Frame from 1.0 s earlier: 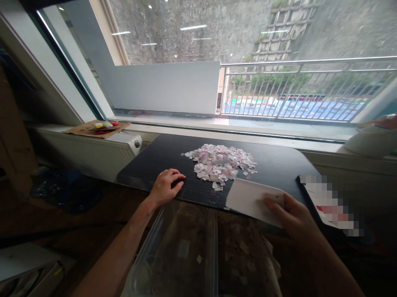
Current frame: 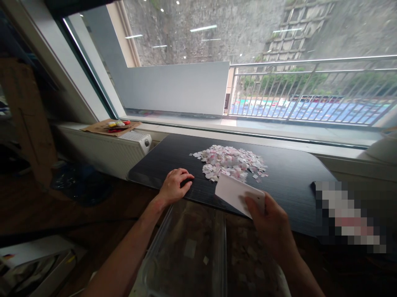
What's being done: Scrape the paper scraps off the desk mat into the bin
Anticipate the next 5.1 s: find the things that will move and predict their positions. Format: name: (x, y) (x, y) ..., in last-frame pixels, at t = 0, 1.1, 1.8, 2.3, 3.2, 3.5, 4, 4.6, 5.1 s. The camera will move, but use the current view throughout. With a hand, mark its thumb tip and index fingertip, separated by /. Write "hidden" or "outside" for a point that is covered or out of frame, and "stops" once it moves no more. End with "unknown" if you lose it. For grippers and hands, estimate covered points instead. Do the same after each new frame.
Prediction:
white plastic scraper: (240, 196) (258, 195) (281, 203) (278, 211) (250, 195) (250, 196) (235, 201) (256, 192) (250, 196)
small paper scrap: hidden (226, 189) (244, 203) (246, 216) hidden hidden hidden hidden hidden
right hand: (246, 197)/(246, 196) (264, 196)/(264, 196) (288, 202)/(289, 204) (289, 208)/(285, 208) (256, 196)/(255, 197) (255, 198)/(255, 200) (242, 202)/(242, 206) (262, 193)/(263, 193) (258, 197)/(258, 200)

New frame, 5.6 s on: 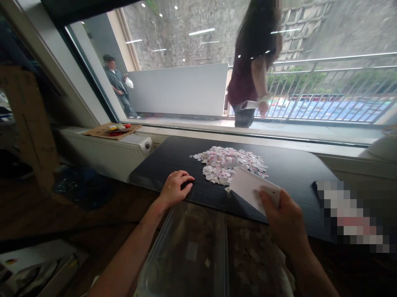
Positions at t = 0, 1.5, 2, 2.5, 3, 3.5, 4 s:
white plastic scraper: (254, 191) (251, 196) (243, 204) (237, 203) (229, 209) (247, 193) (265, 201)
small paper scrap: hidden hidden hidden hidden hidden (226, 189) (238, 206)
right hand: (260, 191)/(261, 191) (258, 199)/(259, 200) (251, 205)/(251, 207) (242, 203)/(243, 206) (239, 207)/(238, 210) (254, 196)/(251, 190) (274, 206)/(272, 200)

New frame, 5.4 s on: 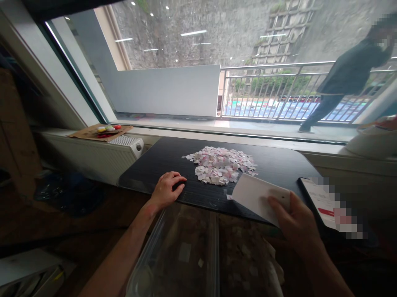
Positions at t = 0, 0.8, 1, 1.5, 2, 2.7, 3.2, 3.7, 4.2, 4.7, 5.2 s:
white plastic scraper: (261, 198) (257, 199) (262, 199) (268, 207) (235, 203) (240, 210) (251, 181) (252, 190) (257, 193) (231, 210) (249, 188)
small paper scrap: (230, 197) (229, 203) (230, 207) hidden hidden hidden hidden hidden hidden hidden hidden
right hand: (270, 196)/(271, 197) (265, 195)/(266, 195) (269, 197)/(270, 197) (276, 201)/(276, 200) (241, 205)/(244, 203) (246, 210)/(246, 210) (257, 180)/(262, 174) (260, 187)/(262, 180) (265, 191)/(267, 186) (238, 209)/(242, 201) (255, 189)/(259, 187)

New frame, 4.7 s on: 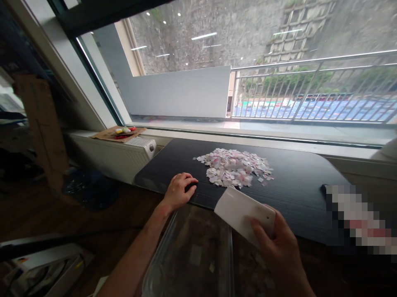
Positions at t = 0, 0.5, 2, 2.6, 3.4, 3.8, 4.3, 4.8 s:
white plastic scraper: (244, 215) (264, 193) (284, 208) (279, 211) (293, 222) (279, 211) (285, 192) (270, 187)
small paper scrap: hidden (231, 190) (245, 203) (241, 203) (250, 220) hidden hidden hidden
right hand: (253, 216)/(257, 207) (272, 195)/(276, 193) (292, 206)/(295, 206) (288, 207)/(291, 207) (302, 217)/(305, 216) (288, 209)/(291, 208) (291, 195)/(296, 191) (280, 190)/(279, 185)

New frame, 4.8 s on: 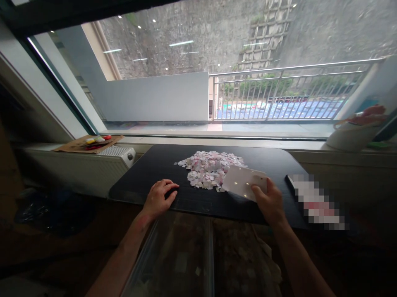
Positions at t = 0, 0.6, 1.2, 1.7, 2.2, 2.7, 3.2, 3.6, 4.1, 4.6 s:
white plastic scraper: (245, 183) (249, 179) (246, 183) (248, 187) (245, 190) (243, 185) (239, 186) (240, 186) (240, 187) (240, 190)
small paper scrap: hidden (216, 194) (216, 194) (216, 194) (216, 194) (216, 194) (216, 202) (217, 200) (220, 206) hidden
right hand: (253, 185)/(252, 180) (255, 182)/(258, 178) (253, 187)/(255, 186) (255, 189)/(255, 187) (255, 191)/(254, 188) (253, 187)/(251, 184) (249, 187)/(247, 185) stops

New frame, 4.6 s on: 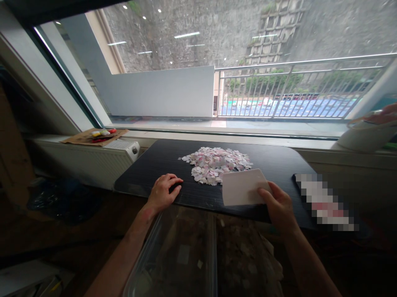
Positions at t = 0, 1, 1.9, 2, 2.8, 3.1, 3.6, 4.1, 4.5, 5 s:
white plastic scraper: (245, 187) (225, 191) (258, 175) (260, 176) (254, 182) (255, 182) (248, 183) (248, 186) (248, 191) (254, 182)
small paper scrap: hidden hidden (232, 184) (232, 185) (229, 192) (227, 196) (227, 197) (229, 209) hidden hidden
right hand: (257, 187)/(254, 185) (235, 195)/(235, 192) (267, 178)/(268, 178) (267, 179)/(268, 179) (267, 185)/(265, 182) (267, 185)/(265, 182) (262, 187)/(259, 184) (263, 187)/(258, 184) (266, 189)/(261, 188) (267, 185)/(264, 182)

